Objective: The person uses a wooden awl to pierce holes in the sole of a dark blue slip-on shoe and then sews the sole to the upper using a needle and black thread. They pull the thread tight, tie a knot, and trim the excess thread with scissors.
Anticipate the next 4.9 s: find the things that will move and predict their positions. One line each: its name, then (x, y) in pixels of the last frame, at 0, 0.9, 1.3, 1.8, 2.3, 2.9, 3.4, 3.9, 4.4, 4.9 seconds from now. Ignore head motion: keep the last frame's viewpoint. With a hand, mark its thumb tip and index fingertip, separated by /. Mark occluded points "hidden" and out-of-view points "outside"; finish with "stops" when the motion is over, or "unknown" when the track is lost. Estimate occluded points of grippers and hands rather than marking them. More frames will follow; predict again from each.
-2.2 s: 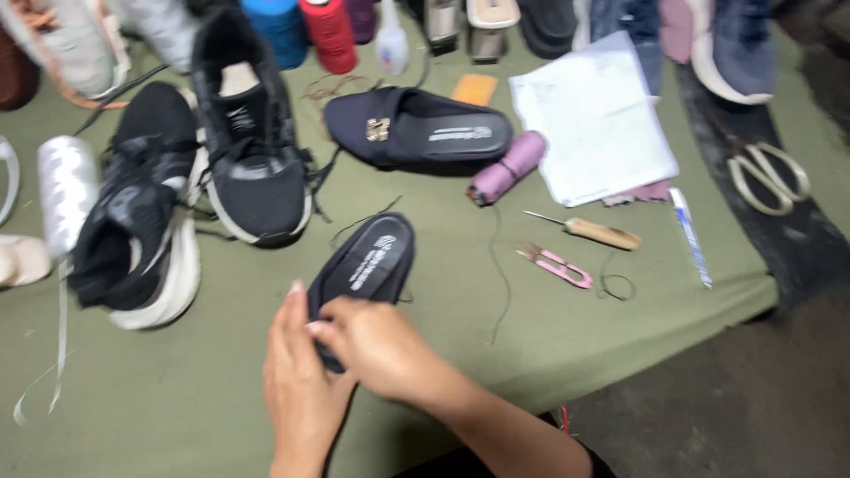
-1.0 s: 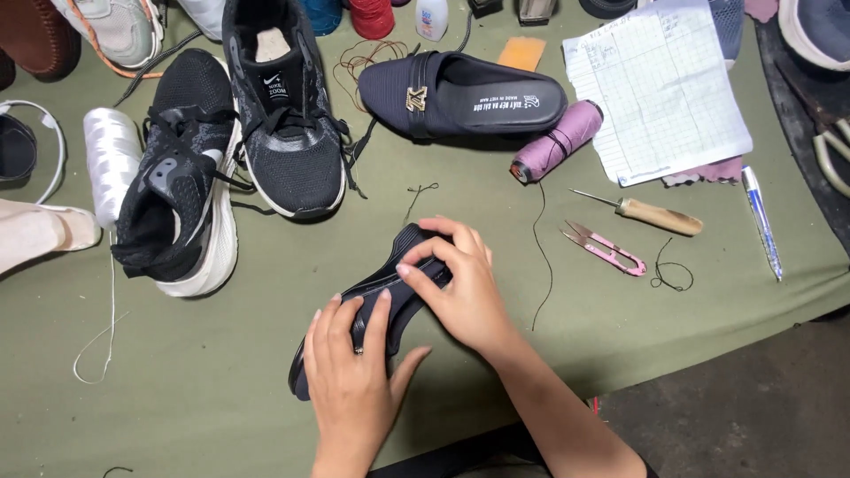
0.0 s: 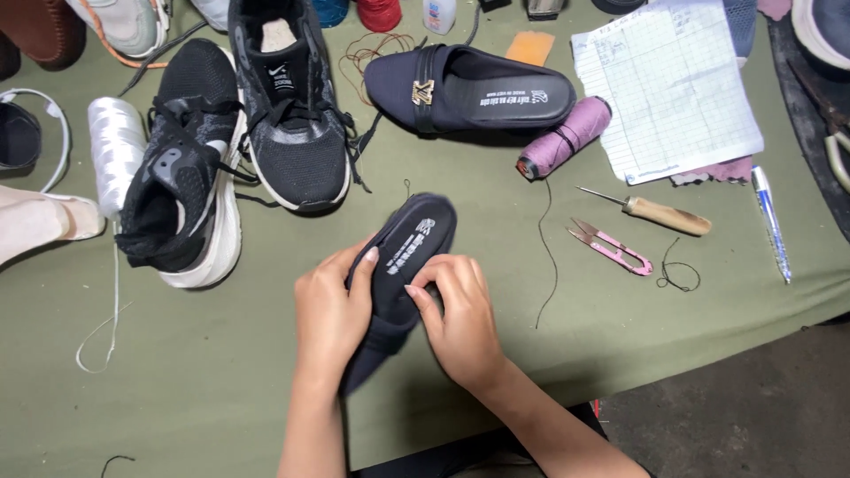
pink thread snips: (611, 247) (611, 247) (611, 247) (611, 247) (603, 248) (430, 257) (399, 264) (394, 256) (391, 252) (386, 253)
left hand: (374, 251)/(379, 241) (377, 251)/(370, 255) (381, 253)/(377, 246) (381, 246)/(376, 243) (365, 253)/(372, 246) (380, 255)/(374, 243) (370, 248)/(371, 249) (369, 249)/(370, 249) (369, 250)/(368, 250) (369, 251)/(365, 257)
right hand: (407, 286)/(415, 292) (399, 294)/(409, 302) (413, 290)/(420, 296) (416, 294)/(425, 298) (602, 259)/(616, 249) (424, 273)/(423, 246) (409, 274)/(421, 266) (404, 261)/(417, 249) (404, 254)/(412, 242) (396, 249)/(412, 244)

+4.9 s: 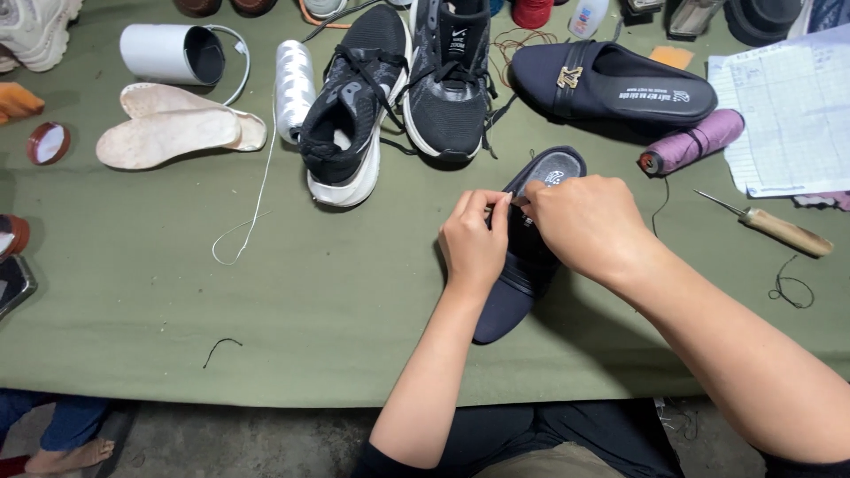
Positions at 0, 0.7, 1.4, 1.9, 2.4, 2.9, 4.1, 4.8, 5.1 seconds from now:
pink thread snips: (523, 202) (536, 200) (524, 201) (523, 197) (521, 200) (519, 199) (627, 187) (710, 247) (710, 248)
coiled translucent white plastic strip: (220, 66) (220, 66) (220, 66) (220, 66) (220, 66) (220, 66) (220, 66) (227, 62) (99, 26)
white sheet roll with black inside: (171, 54) (171, 54) (171, 54) (171, 54) (171, 54) (171, 54) (171, 54) (171, 54) (204, 45)
left hand: (505, 199)/(499, 204) (501, 196)/(494, 201) (502, 195)/(495, 201) (498, 194)/(495, 199) (498, 194)/(492, 201) (498, 193)/(491, 200) (472, 207)/(478, 213) (218, 105)/(226, 102) (47, 18)/(63, 11)
right hand: (537, 197)/(547, 200) (547, 208)/(554, 199) (537, 207)/(543, 200) (526, 208)/(550, 203) (535, 206)/(543, 200) (533, 199)/(538, 196) (612, 197)/(628, 184) (702, 248)/(723, 245) (699, 248)/(720, 247)

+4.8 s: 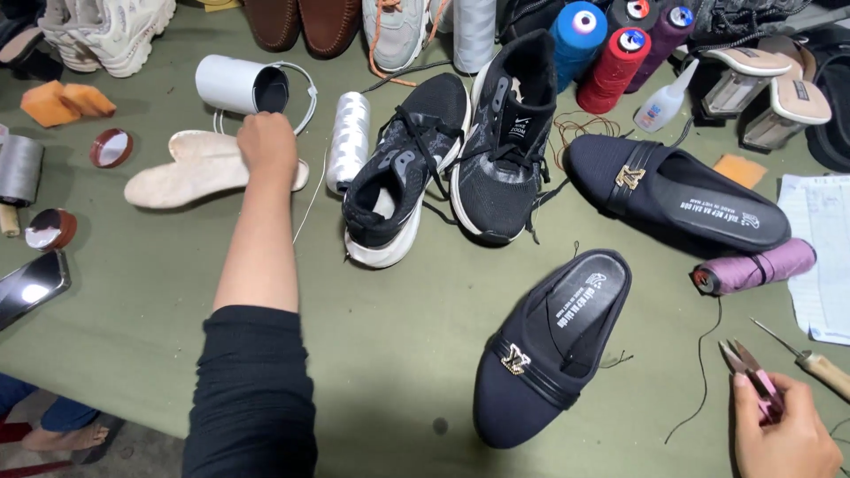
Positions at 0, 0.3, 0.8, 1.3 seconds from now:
coiled translucent white plastic strip: (286, 98) (175, 63) (136, 79) (265, 195)
white sheet roll with black inside: (242, 86) (269, 82) (302, 91) (302, 91)
beige insole: (189, 181) (210, 179) (209, 191) (209, 191)
left hand: (269, 136)/(278, 133) (130, 53)/(145, 48) (134, 123)/(140, 131) (376, 285)/(382, 265)

